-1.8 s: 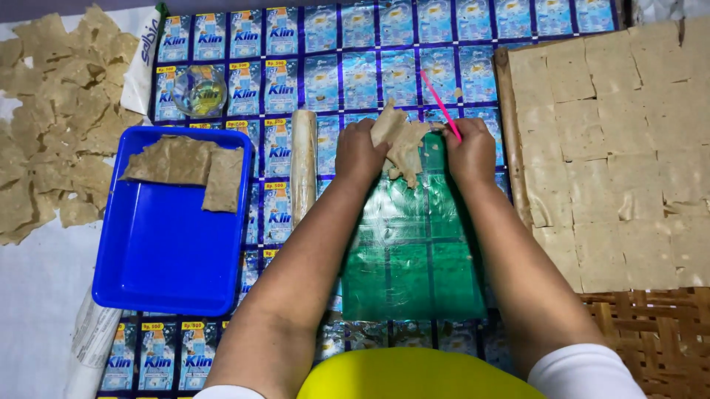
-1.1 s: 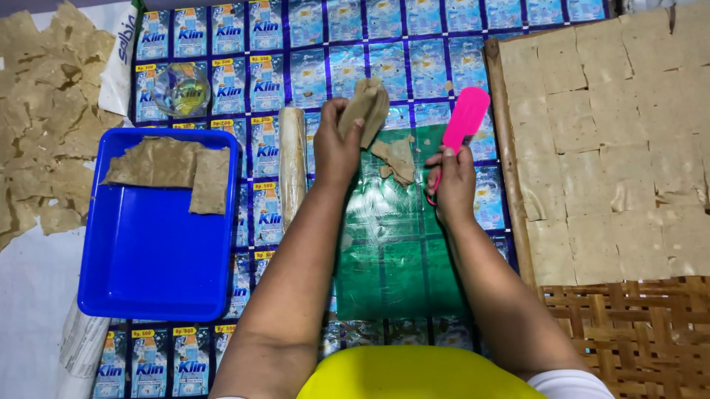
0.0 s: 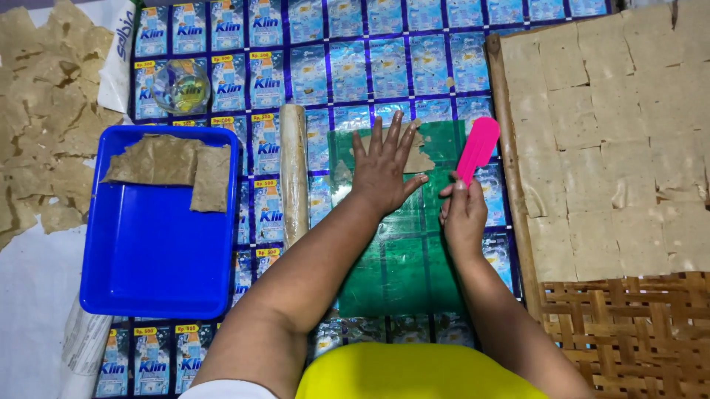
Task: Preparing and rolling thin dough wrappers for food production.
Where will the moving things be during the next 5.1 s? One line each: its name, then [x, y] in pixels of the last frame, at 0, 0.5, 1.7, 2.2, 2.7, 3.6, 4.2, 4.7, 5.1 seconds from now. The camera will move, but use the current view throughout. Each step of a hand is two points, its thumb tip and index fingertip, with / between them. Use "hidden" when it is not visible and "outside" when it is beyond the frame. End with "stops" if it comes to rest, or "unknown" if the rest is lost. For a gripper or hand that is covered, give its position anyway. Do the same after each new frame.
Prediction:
pink plastic spatula: [467, 170] [384, 283] [375, 291] stops
plastic-wrapped rolling pin: [294, 176] [280, 184] [397, 143] [394, 157] [396, 148] [389, 172] [386, 155] [396, 158] [380, 139]
thin tan dough sheet: [408, 153] [388, 146] [388, 146] [388, 146] [388, 146] [388, 146] [388, 146] [388, 146] [391, 164]
left hand: [426, 177]/[412, 124] [302, 217]/[261, 190] [361, 117]/[354, 126] [356, 141]/[348, 115] [358, 129]/[346, 98] [357, 162]/[344, 141] [349, 134]/[338, 104] [366, 183]/[350, 155] [353, 176]/[330, 151]
right hand: [457, 184]/[449, 179] [395, 287]/[389, 268] [429, 119]/[435, 127] [428, 141]/[431, 110] [424, 123]/[427, 92] [413, 165]/[431, 132] [404, 122]/[410, 90] [433, 182]/[436, 167] [411, 185]/[416, 180]

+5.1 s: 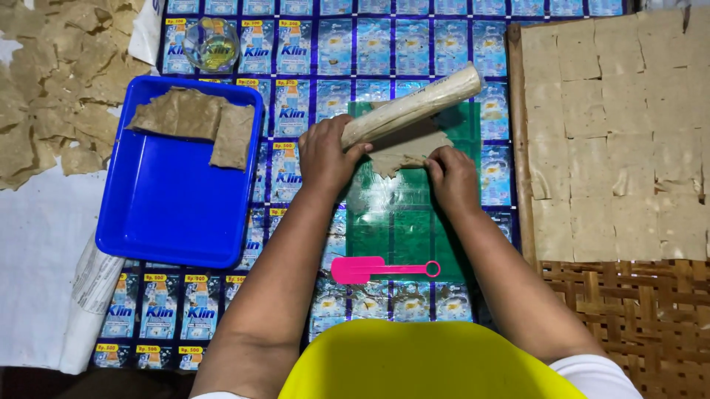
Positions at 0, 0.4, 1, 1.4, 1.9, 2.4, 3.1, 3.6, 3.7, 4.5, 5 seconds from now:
plastic-wrapped rolling pin: [404, 111] [401, 149] [409, 160] [411, 128] [412, 172] [409, 132] [409, 139] [408, 170] [408, 177] [408, 169] [406, 176]
left hand: [371, 147]/[351, 119] [376, 167]/[364, 135] [379, 157]/[371, 134] [377, 103]/[370, 78] [375, 176]/[370, 147] [377, 102]/[372, 78] [376, 119]/[367, 85] [376, 176]/[370, 146] [375, 192]/[369, 159] [374, 140]/[366, 113] [373, 148]/[365, 127]
right hand: [427, 163]/[432, 158] [448, 129]/[458, 118] [448, 154]/[461, 122] [447, 102]/[455, 71] [442, 174]/[469, 140] [440, 105]/[459, 76] [434, 110]/[449, 82] [434, 175]/[461, 137] [434, 191]/[462, 153] [443, 131]/[455, 111] [440, 148]/[456, 123]

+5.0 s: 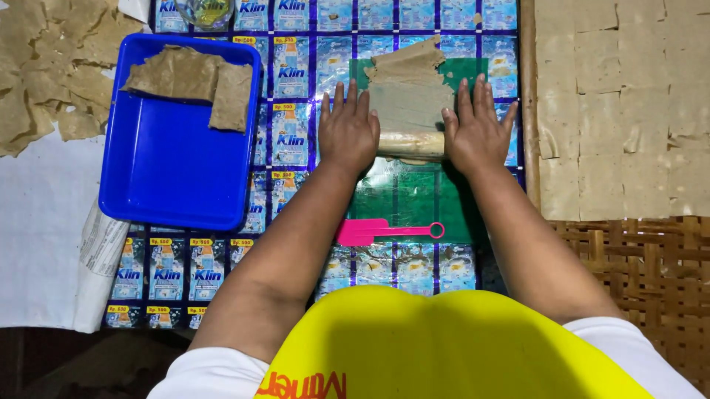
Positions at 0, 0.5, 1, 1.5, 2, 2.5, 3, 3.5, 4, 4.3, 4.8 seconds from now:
plastic-wrapped rolling pin: [412, 144] [413, 156] [412, 158] [411, 159] [409, 163] [410, 116] [408, 69] [414, 78] [413, 128] [412, 155] [410, 165]
left hand: [375, 115]/[367, 92] [376, 148]/[368, 119] [376, 143]/[366, 115] [376, 148]/[364, 118] [352, 173]/[359, 142] [375, 88]/[361, 54] [372, 2]/outside [369, 34]/outside [380, 128]/[371, 94] [377, 181]/[369, 142] [377, 190]/[363, 152]
right hand: [448, 113]/[466, 84] [450, 146]/[475, 114] [446, 146]/[471, 112] [442, 146]/[465, 110] [445, 177]/[455, 144] [443, 84]/[455, 47] outside [439, 19]/outside [440, 123]/[467, 80] [436, 179]/[466, 134] [430, 193]/[461, 148]

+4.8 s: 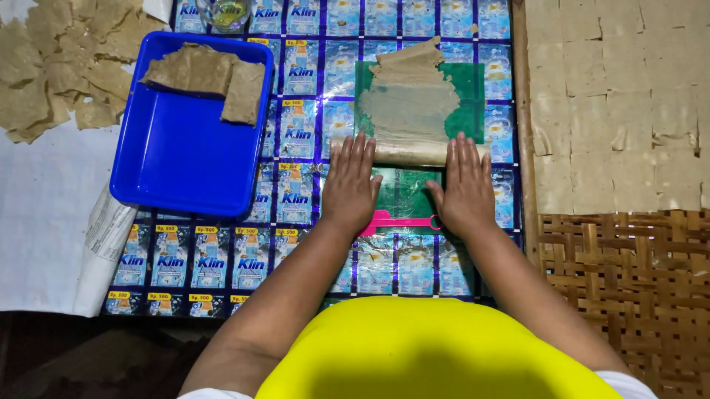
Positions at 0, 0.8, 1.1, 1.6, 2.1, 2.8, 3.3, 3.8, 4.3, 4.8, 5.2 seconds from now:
pink plastic spatula: [390, 222] [390, 222] [390, 222] [390, 222] [390, 222] [390, 222] [390, 222] [390, 222] [402, 221] [499, 156] [490, 155]
plastic-wrapped rolling pin: [410, 153] [409, 117] [411, 96] [412, 91] [407, 118] [414, 117] [407, 136] [392, 149] [306, 105] [311, 103] [311, 102]
left hand: [380, 175]/[369, 139] [387, 99]/[372, 67] [387, 51]/[371, 17] [381, 45]/[363, 5] [381, 105]/[373, 74] [380, 71]/[364, 40] [374, 118]/[367, 90] [360, 182]/[343, 158] [322, 151]/[294, 135] [326, 160]/[300, 135] [326, 159]/[300, 134]
right hand: [428, 180]/[456, 139] [429, 103]/[451, 66] [433, 53]/[450, 20] [430, 40]/[454, 5] [426, 104]/[447, 69] [443, 68]/[459, 45] [438, 122]/[453, 89] [409, 206]/[411, 182] [401, 236]/[394, 219] [487, 159]/[485, 159] [476, 158]/[478, 158]

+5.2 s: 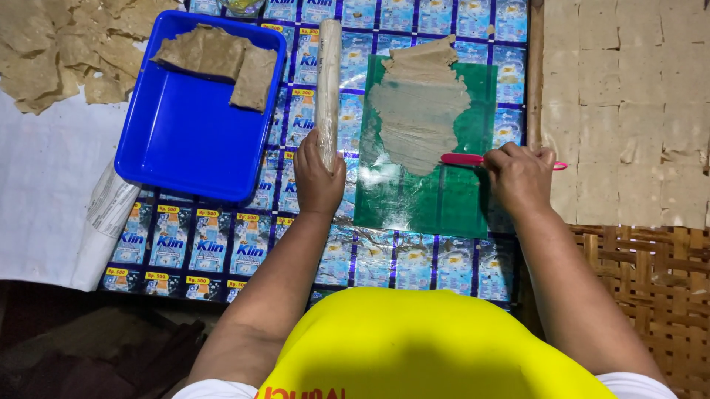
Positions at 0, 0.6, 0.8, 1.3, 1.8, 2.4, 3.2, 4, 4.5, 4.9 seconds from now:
pink plastic spatula: [501, 162] [449, 158] [431, 166] [538, 111] [518, 102] [478, 98] [449, 106] [444, 212] [444, 189] [448, 159]
right hand: [488, 164]/[489, 163] [435, 161]/[438, 159] [418, 167]/[425, 165] [525, 114]/[523, 115] [502, 106]/[503, 110] [464, 102]/[466, 105] [441, 107]/[450, 106] [442, 201]/[453, 200] [443, 177]/[455, 177] [448, 147]/[459, 146]

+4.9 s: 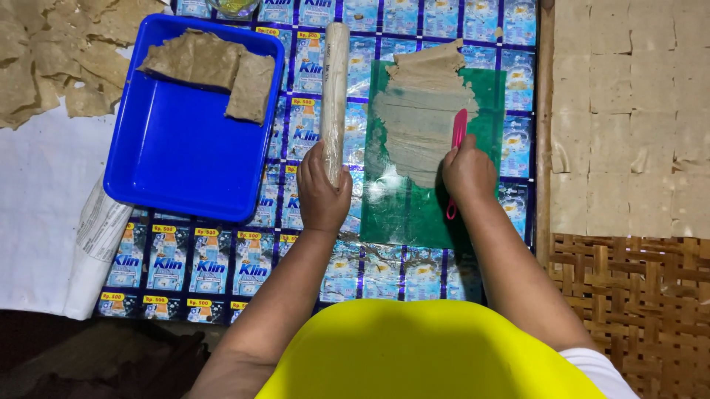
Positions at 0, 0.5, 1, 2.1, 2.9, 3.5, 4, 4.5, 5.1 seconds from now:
pink plastic spatula: [455, 162] [436, 199] [421, 215] [429, 156] [491, 172] [504, 112] [496, 88] [472, 72] [505, 72]
right hand: [454, 148]/[465, 146] [434, 185]/[444, 182] [417, 202]/[428, 197] [426, 144]/[436, 142] [485, 172]/[476, 150] [491, 115]/[498, 112] [473, 96]/[480, 101] [452, 81]/[453, 75] [482, 81]/[499, 70]

